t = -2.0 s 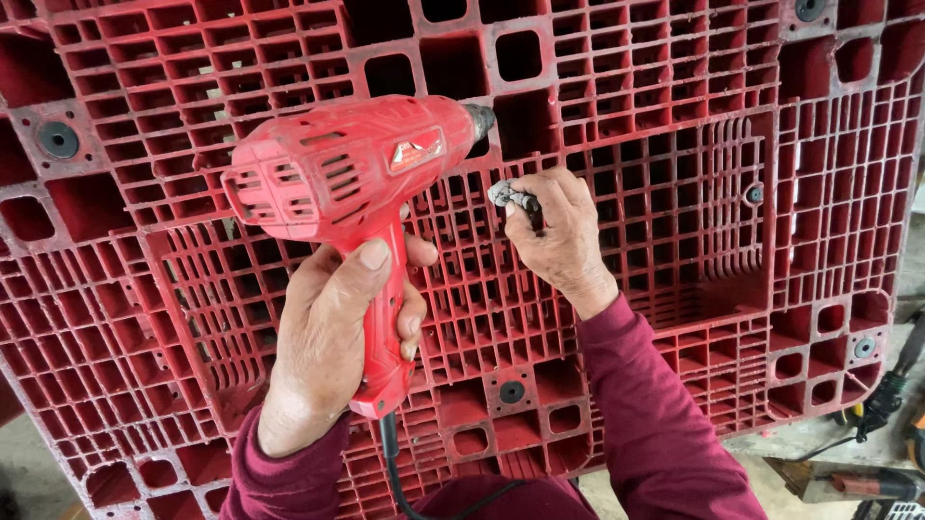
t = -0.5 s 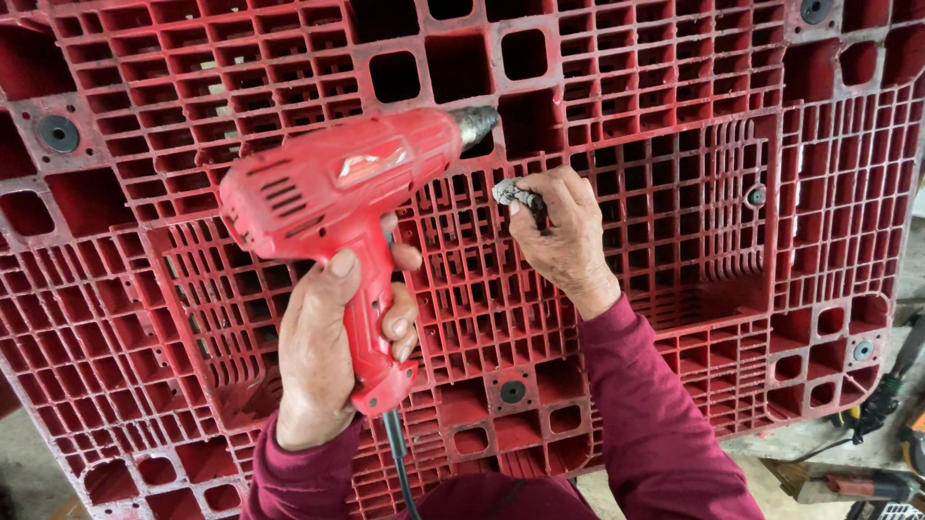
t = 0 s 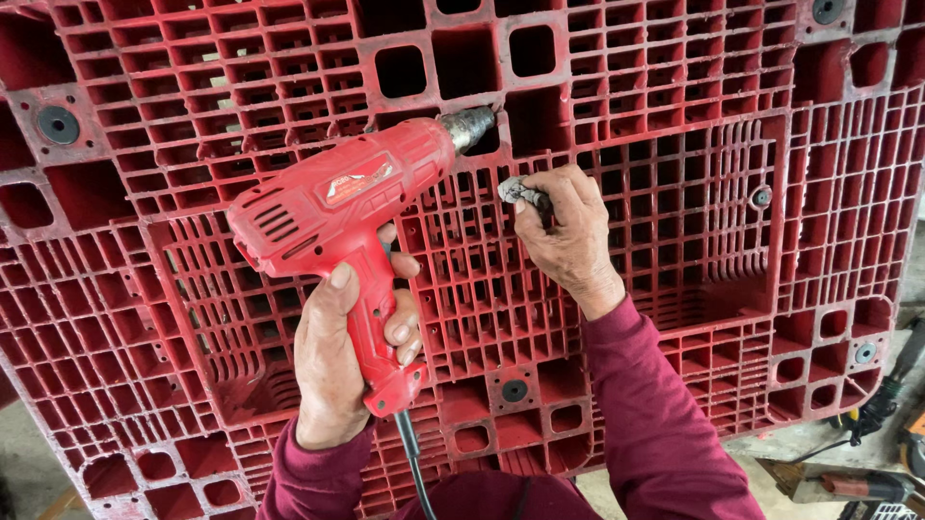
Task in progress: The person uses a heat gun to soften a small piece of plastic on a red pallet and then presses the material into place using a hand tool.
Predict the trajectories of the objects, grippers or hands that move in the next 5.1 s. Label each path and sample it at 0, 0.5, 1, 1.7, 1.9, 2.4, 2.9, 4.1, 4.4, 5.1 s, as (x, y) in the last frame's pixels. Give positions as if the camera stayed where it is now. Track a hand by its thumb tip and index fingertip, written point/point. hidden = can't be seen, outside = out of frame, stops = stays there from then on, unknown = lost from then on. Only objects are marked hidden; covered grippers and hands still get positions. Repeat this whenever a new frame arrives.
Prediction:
red heat gun: (351, 214) (351, 212) (351, 210) (350, 209) (350, 208) (350, 210) (351, 208) (407, 208) (399, 208) (313, 252)
left hand: (332, 268)/(385, 234) (328, 265)/(381, 228) (327, 264)/(380, 228) (326, 265)/(379, 229) (326, 263)/(380, 229) (327, 263)/(381, 229) (325, 264)/(381, 227) (421, 278)/(450, 263) (413, 276)/(443, 259) (327, 333)/(382, 311)

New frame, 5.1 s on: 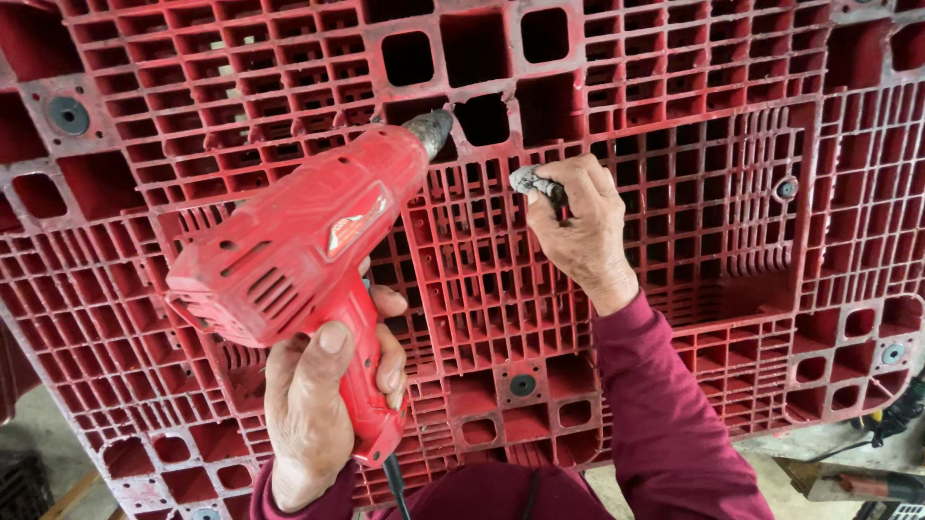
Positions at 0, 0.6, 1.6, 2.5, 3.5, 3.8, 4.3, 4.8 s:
red heat gun: (315, 246) (320, 241) (262, 220) (264, 204) (267, 203) (267, 207) (372, 185) (427, 168)
small gray rag: (533, 183) (532, 182) (533, 182) (536, 182) (535, 180) (534, 179) (534, 216) (536, 218)
left hand: (328, 329)/(386, 306) (329, 319)/(389, 297) (228, 279)/(302, 239) (228, 258)/(305, 228) (234, 258)/(308, 227) (236, 263)/(309, 230) (341, 240)/(406, 212) (402, 213)/(453, 188)
right hand: (539, 189)/(542, 172) (535, 190)/(542, 173) (538, 186)/(541, 169) (541, 188)/(544, 170) (539, 187)/(542, 170) (539, 185)/(541, 167) (548, 227)/(548, 213) (547, 232)/(549, 208)

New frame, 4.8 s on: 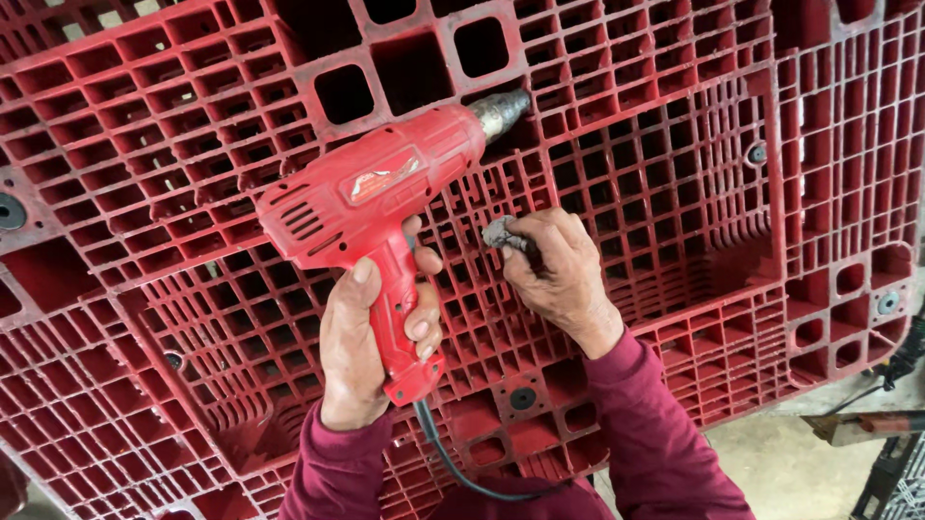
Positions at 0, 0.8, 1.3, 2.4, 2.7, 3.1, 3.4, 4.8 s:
red heat gun: (376, 211) (386, 220) (409, 236) (418, 240) (418, 242) (421, 246) (421, 245) (391, 153)
left hand: (354, 265)/(409, 223) (372, 270)/(422, 237) (404, 289)/(439, 251) (418, 296)/(448, 252) (420, 297)/(449, 251) (423, 299)/(454, 254) (425, 296)/(455, 252) (383, 192)/(441, 218)

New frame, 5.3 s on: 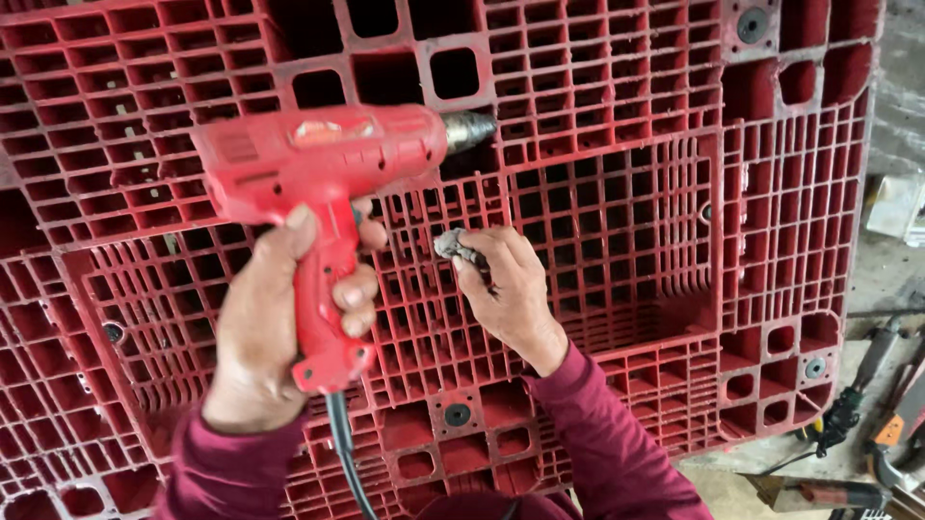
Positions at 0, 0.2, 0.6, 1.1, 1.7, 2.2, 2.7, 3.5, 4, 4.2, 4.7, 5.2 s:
red heat gun: (325, 173) (327, 195) (332, 208) (331, 206) (339, 207) (344, 211) (344, 212) (342, 212) (341, 220) (341, 221) (340, 221) (341, 275)
left hand: (294, 212)/(351, 216) (300, 247)/(359, 233) (312, 263)/(369, 234) (306, 256)/(365, 232) (319, 259)/(372, 235) (326, 263)/(377, 237) (326, 264)/(376, 237) (325, 262)/(377, 235) (324, 273)/(377, 242) (323, 273)/(377, 243) (324, 271)/(377, 243) (346, 350)/(399, 330)

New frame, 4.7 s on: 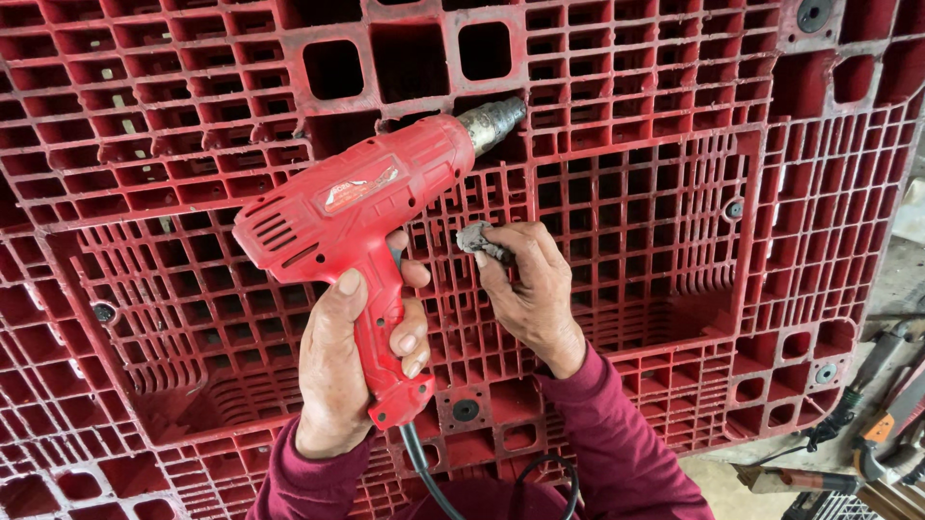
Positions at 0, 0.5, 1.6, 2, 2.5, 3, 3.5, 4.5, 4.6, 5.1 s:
red heat gun: (358, 217) (358, 278) (323, 285) (328, 288) (381, 345) (609, 405) (788, 417) (906, 401) (889, 389) (843, 374)
small gray rag: (478, 240) (481, 241) (481, 242) (481, 242) (524, 319) (667, 475) (862, 452) (892, 351) (892, 351) (895, 379)
left hand: (341, 274)/(397, 240) (368, 365)/(418, 336) (341, 370)/(390, 327) (352, 370)/(397, 327) (401, 405)/(414, 349) (554, 468)/(585, 463) (718, 480)/(749, 473) (891, 457)/(899, 409) (875, 443)/(872, 397) (827, 324)/(829, 306)
right hand: (482, 251)/(489, 233) (481, 252)/(489, 234) (483, 253)/(491, 236) (485, 253)/(493, 236) (527, 329)/(528, 313) (647, 474)/(657, 456) (847, 458)/(864, 450) (861, 448)/(842, 418) (844, 436)/(824, 407) (804, 399)/(790, 385)

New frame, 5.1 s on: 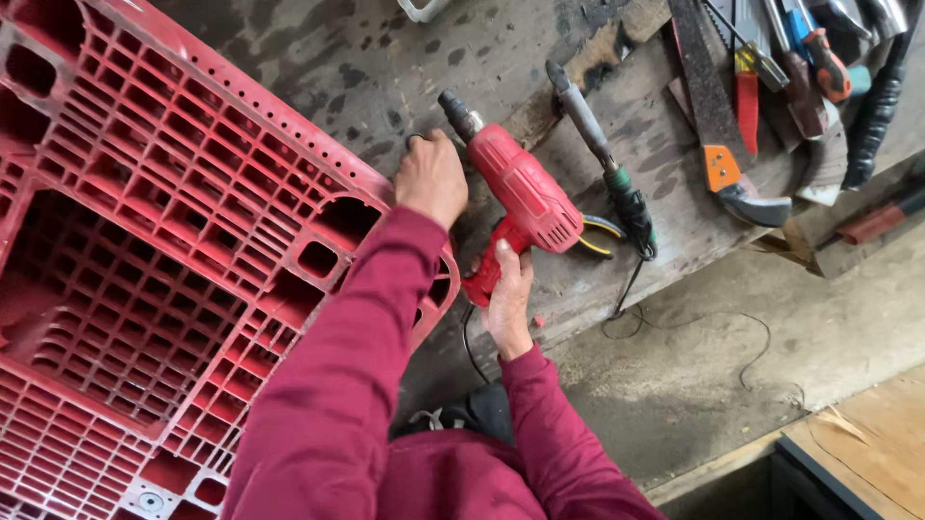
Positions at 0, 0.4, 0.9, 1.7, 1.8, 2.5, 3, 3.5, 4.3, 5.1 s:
red heat gun: (517, 188) (512, 192) (491, 188) (491, 188) (491, 188) hidden hidden hidden hidden hidden
small gray rag: (443, 195) (439, 226) (434, 268) (370, 304) (336, 325) outside outside outside outside outside
green-handled soldering iron: (610, 166) (610, 166) (610, 166) (614, 237) (578, 281) (222, 430) (2, 407) outside (7, 374) (38, 345)
left hand: (443, 162)/(434, 142) (430, 162)/(430, 162) (420, 279)/(428, 226) (379, 298)/(394, 273) (346, 323)/(355, 296) outside outside outside outside outside
right hand: (502, 245)/(502, 235) (498, 248)/(495, 240) (484, 268)/(490, 268) (603, 288)/(613, 284) (570, 339)/(577, 327) (221, 494)/(228, 449) outside outside outside/(8, 406) outside/(22, 338)

